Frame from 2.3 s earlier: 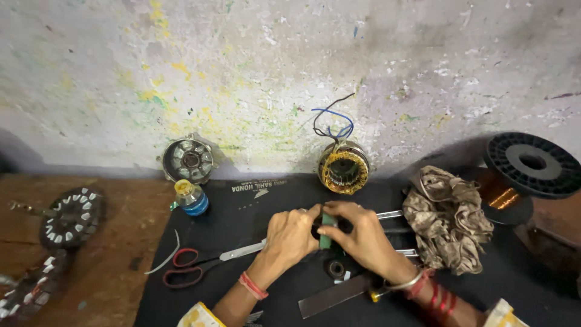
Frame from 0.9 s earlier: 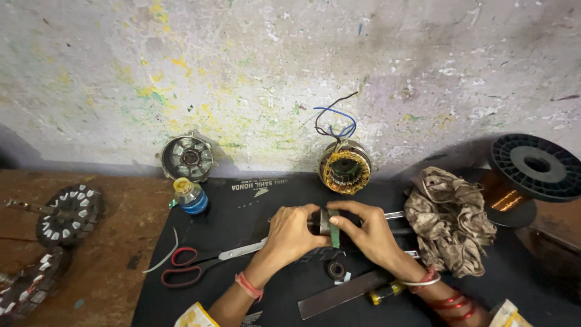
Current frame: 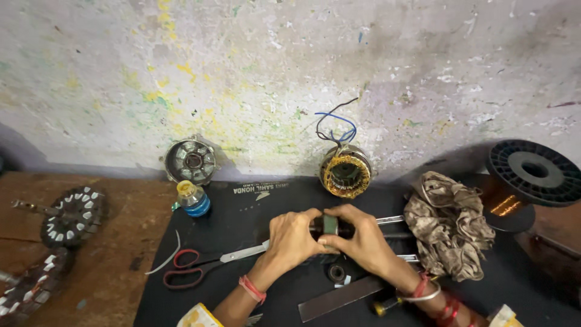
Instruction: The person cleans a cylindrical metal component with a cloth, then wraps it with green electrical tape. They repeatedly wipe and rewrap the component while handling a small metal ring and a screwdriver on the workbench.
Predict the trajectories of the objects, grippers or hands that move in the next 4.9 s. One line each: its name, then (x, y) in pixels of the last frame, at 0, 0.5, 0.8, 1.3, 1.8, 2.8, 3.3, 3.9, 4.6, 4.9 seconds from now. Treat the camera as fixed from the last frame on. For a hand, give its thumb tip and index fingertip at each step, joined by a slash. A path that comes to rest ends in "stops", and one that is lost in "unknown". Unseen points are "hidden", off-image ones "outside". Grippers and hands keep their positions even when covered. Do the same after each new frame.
green strip: (330, 225) (330, 224) (330, 226) (328, 224) (331, 222) (337, 206) (330, 221) (332, 211) (332, 214) (330, 222)
right hand: (323, 231)/(329, 212) (327, 223)/(333, 214) (325, 235)/(327, 214) (323, 236)/(329, 217) (325, 224)/(331, 217) (330, 211)/(336, 212) (329, 231)/(328, 211) (324, 218)/(332, 216) (326, 218)/(333, 216) (326, 232)/(330, 217)

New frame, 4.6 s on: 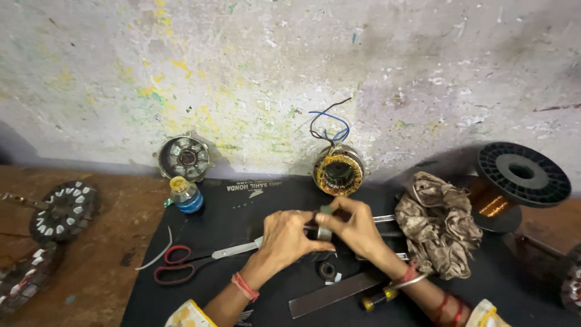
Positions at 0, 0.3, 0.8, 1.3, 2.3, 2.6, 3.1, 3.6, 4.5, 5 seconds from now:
green strip: (326, 213) (324, 221) (323, 211) (322, 220) (332, 205) (332, 211) (330, 203) (324, 222) (324, 229) (326, 228)
left hand: (332, 248)/(313, 222) (331, 248)/(314, 223) (331, 249)/(310, 226) (332, 247)/(315, 221) (334, 252)/(313, 224) (326, 247)/(312, 207) (327, 250)/(314, 221) (328, 248)/(312, 220) (324, 231)/(314, 217) (320, 247)/(313, 218)
right hand: (320, 218)/(327, 215) (319, 231)/(324, 216) (316, 223)/(326, 217) (317, 227)/(327, 214) (325, 212)/(335, 214) (326, 221)/(327, 207) (322, 214)/(330, 208) (318, 237)/(320, 207) (328, 218)/(320, 208) (323, 224)/(322, 210)

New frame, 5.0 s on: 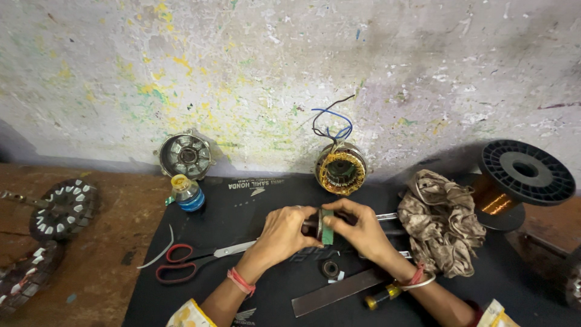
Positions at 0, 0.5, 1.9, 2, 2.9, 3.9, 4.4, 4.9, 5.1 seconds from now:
green strip: (328, 227) (326, 223) (325, 223) (323, 223) (326, 224) (332, 219) (331, 209) (329, 210) (322, 225)
right hand: (325, 223)/(324, 209) (317, 233)/(322, 211) (318, 235)/(325, 215) (319, 227)/(325, 214) (324, 228)/(328, 216) (327, 219)/(330, 212) (322, 221)/(328, 215) (323, 221)/(328, 218) (322, 238)/(323, 215)

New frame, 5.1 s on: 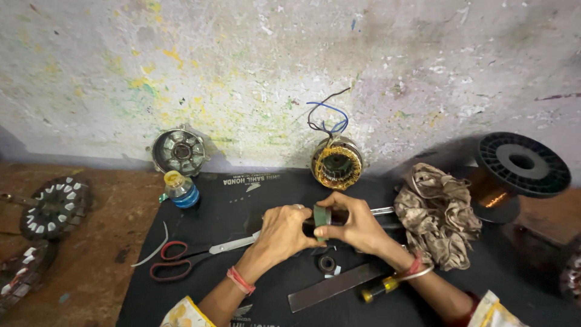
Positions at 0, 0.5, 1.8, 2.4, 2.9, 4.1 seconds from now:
left hand: (323, 246)/(311, 219) (323, 246)/(310, 222) (324, 237)/(311, 208) (323, 238)/(308, 216) (314, 238)/(308, 214) (311, 224)/(307, 213)
right hand: (320, 232)/(321, 209) (320, 234)/(322, 211) (324, 215)/(321, 201) (320, 229)/(318, 200) (324, 222)/(318, 201) (322, 223)/(318, 202)

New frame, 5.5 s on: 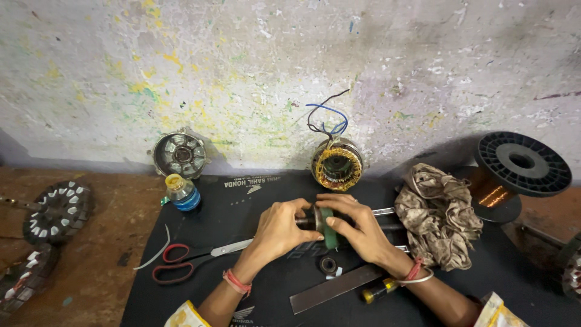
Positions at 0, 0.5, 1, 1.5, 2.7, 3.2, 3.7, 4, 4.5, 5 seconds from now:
left hand: (320, 238)/(310, 213) (325, 240)/(310, 211) (322, 243)/(309, 212) (310, 227)/(305, 217) (319, 244)/(306, 206) (313, 237)/(308, 202) (315, 232)/(311, 201) (314, 237)/(312, 204) (320, 236)/(314, 210) (317, 241)/(310, 213)

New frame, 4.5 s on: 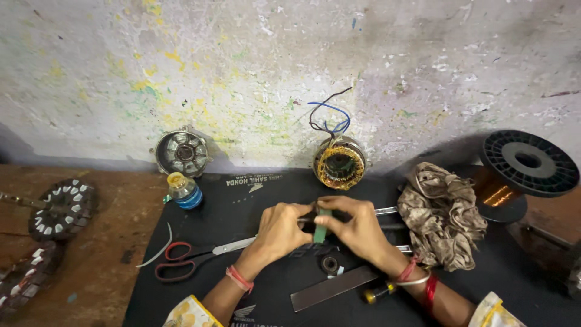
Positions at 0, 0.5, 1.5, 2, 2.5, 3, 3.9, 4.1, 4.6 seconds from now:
green strip: (321, 226) (324, 222) (324, 217) (322, 219) (334, 209) (326, 215) (329, 219) (327, 224) (322, 225)
right hand: (319, 220)/(321, 202) (321, 216)/(322, 201) (319, 234)/(322, 205) (316, 223)/(321, 207) (322, 216)/(324, 207) (321, 230)/(322, 205) (330, 208)/(321, 200) (326, 214)/(320, 201) (317, 226)/(316, 202)

